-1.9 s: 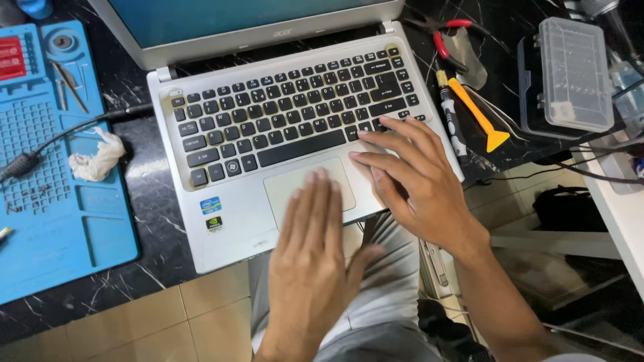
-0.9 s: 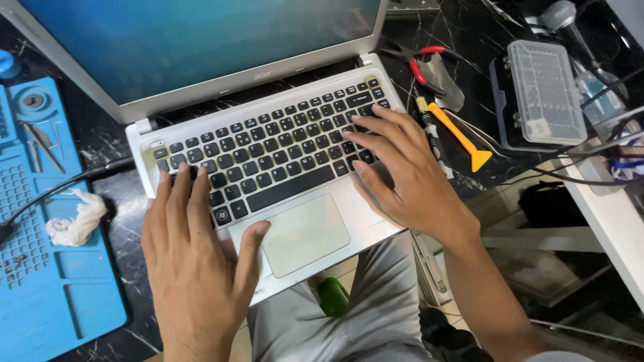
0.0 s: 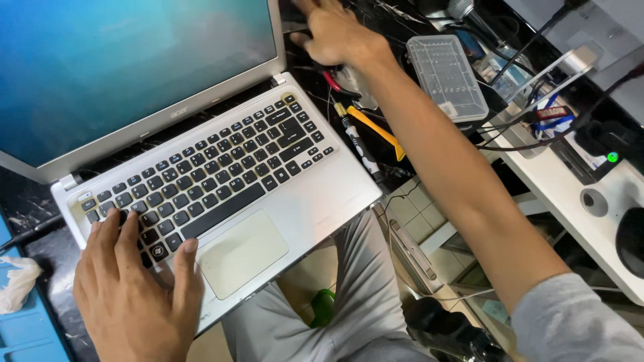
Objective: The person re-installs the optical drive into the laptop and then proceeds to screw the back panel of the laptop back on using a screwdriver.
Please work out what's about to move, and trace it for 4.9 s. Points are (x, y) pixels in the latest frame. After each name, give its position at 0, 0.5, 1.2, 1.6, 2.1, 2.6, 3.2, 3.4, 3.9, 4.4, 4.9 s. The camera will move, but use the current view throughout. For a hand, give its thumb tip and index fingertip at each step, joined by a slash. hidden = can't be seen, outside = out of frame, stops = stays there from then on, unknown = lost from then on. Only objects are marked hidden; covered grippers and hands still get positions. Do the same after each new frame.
black memory cover panel: hidden hidden outside (295, 175) (286, 220) (325, 239) (474, 74) (457, 86) (449, 91) stops
slim optical drive: (292, 20) (292, 20) (292, 20) (292, 20) (292, 20) (292, 20) (292, 20) (292, 20) (292, 20) (299, 7) (298, 8)
left hand: (188, 249)/(131, 222) (199, 255)/(135, 232) (198, 258)/(133, 235) (285, 254)/(211, 208) (256, 257)/(225, 245) (284, 265)/(289, 268) (358, 232)/(342, 201) (372, 229)/(361, 197) (364, 228)/(355, 201) (335, 242)/(329, 217) (343, 254)/(340, 228)
right hand: (295, 45)/(291, 5) (292, 45)/(290, 22) outside (345, 180)/(334, 190) (337, 237)/(328, 228) (329, 211)/(312, 193) (488, 94)/(487, 83) (471, 103)/(468, 101) (377, 72)/(384, 59) (290, 47)/outside (284, 46)/outside

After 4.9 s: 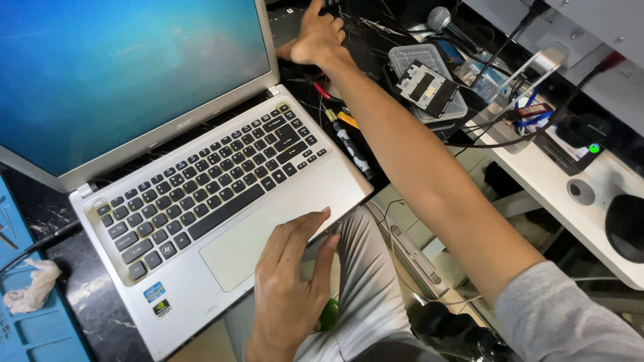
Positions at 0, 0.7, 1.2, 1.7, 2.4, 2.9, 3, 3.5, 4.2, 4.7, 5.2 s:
slim optical drive: (286, 28) (351, 19) (364, 98) (291, 192) (310, 205) (327, 213) (329, 214) (331, 212) (330, 176) (328, 175) (359, 179)
left hand: (334, 243)/(329, 219) (350, 245)/(345, 221) (314, 230)/(266, 180) (259, 239)/(262, 272) (283, 256)/(302, 278) (301, 264)/(329, 267) (303, 264)/(329, 269) (335, 266)/(336, 272) (286, 251)/(296, 237) (286, 250)/(293, 242) (286, 237)/(296, 231)
right hand: (274, 62)/(320, 1) (338, 6)/(335, 13) (460, 82)/(344, 100) (356, 162)/(327, 176) (344, 181)/(330, 156) (342, 188)/(319, 179) (343, 189)/(318, 179) (344, 191)/(318, 180) (376, 173)/(361, 132) (371, 170)/(362, 129) (372, 171)/(370, 133)

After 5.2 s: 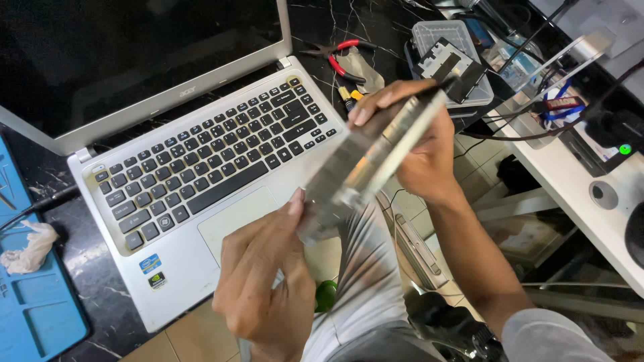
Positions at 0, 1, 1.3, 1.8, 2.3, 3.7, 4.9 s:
slim optical drive: (370, 161) (427, 103) (464, 59) (459, 57) (453, 51) (455, 66) (455, 66)
black power cable: (26, 211) hidden hidden hidden hidden outside outside
left hand: (287, 217)/(297, 212) (395, 203)/(365, 151) (454, 156)/(414, 104) (453, 122)/(428, 79) (451, 121)/(431, 80) (74, 223)/(72, 197) (74, 213)/(77, 201)
right hand: (385, 153)/(386, 111) (467, 84)/(466, 62) (516, 46)/(517, 34) (506, 43)/(499, 45) (496, 50)/(510, 37) (264, 172)/(260, 148) (260, 181)/(255, 148)

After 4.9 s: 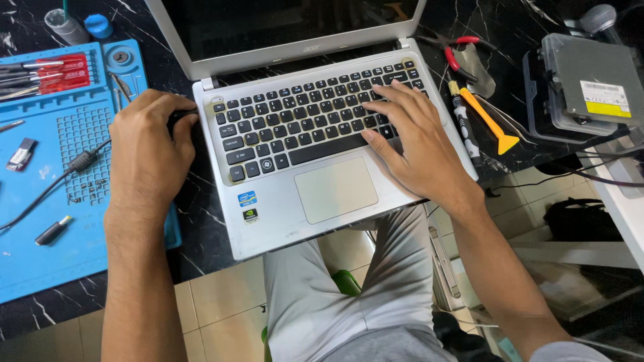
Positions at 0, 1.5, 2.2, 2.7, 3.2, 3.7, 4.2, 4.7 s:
left hand: (189, 123)/(194, 113) (184, 117)/(191, 117) (163, 142)/(181, 107) (181, 104)/(185, 87) (213, 145)/(221, 103) (221, 141)/(219, 101) (244, 150)/(214, 161) (212, 131)/(201, 158)
right hand: (366, 140)/(365, 110) (369, 141)/(366, 111) (368, 141)/(365, 111) (369, 141)/(367, 110) (369, 140)/(367, 109) (370, 138)/(369, 109) (413, 62)/(439, 26) (413, 54)/(404, 34)

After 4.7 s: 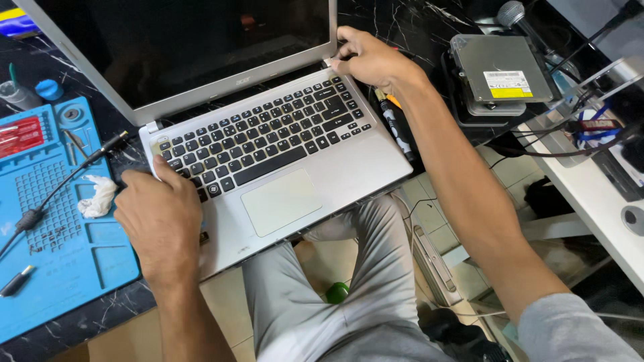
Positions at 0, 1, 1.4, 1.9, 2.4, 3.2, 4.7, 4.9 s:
silver Acer laptop: (260, 141) (269, 159) (247, 106) (262, 120) (262, 127) (273, 143) (367, 39) hidden
left hand: (158, 165)/(153, 190) (127, 204)/(160, 195) (78, 149)/(124, 146) (127, 175)/(131, 175) (128, 184)/(120, 195) (133, 194)/(167, 203) unknown
right hand: (333, 70)/(324, 54) (354, 74)/(337, 42) (353, 66)/(345, 68) (354, 65)/(345, 55) (352, 61)/(338, 59) (409, 112)/(362, 68) outside unknown

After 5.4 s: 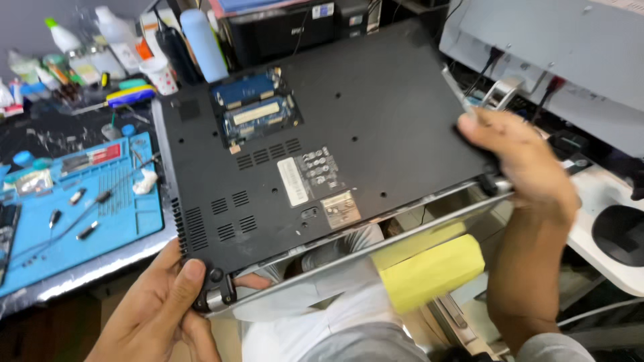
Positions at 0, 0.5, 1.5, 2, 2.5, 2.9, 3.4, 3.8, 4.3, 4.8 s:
silver Acer laptop: (322, 151) (275, 202) (255, 192) (250, 189) stops
slim optical drive: (411, 94) (411, 94) (411, 94) (411, 94) (407, 94) (411, 88) (412, 90) (406, 90) (394, 98) (345, 139)
black and white handled brush: (340, 135) (340, 135) (340, 135) (340, 135) (340, 135) (340, 135) (332, 114) (321, 102) (311, 87) (312, 90)
red-handled pliers: (332, 100) (332, 100) (332, 100) (332, 100) (332, 100) (332, 100) (332, 100) (317, 79) (310, 71) (310, 71)
left hand: (201, 257)/(227, 225) (204, 271)/(213, 261) (195, 255)/(182, 253) (218, 223)/(202, 223) (343, 183)/(336, 177) (361, 193)/(361, 153) (367, 149)/(355, 137) (340, 142)/(339, 121) (333, 105)/(331, 98) (330, 127)/(334, 132)
right hand: (462, 126)/(441, 134) (367, 217)/(335, 190) (343, 210)/(340, 193) (355, 178)/(361, 159) (395, 126)/(398, 99) (416, 93)/(409, 85) (419, 103)/(409, 93) (411, 107)/(406, 91) (410, 82)/(408, 78) (340, 113)/(339, 109)

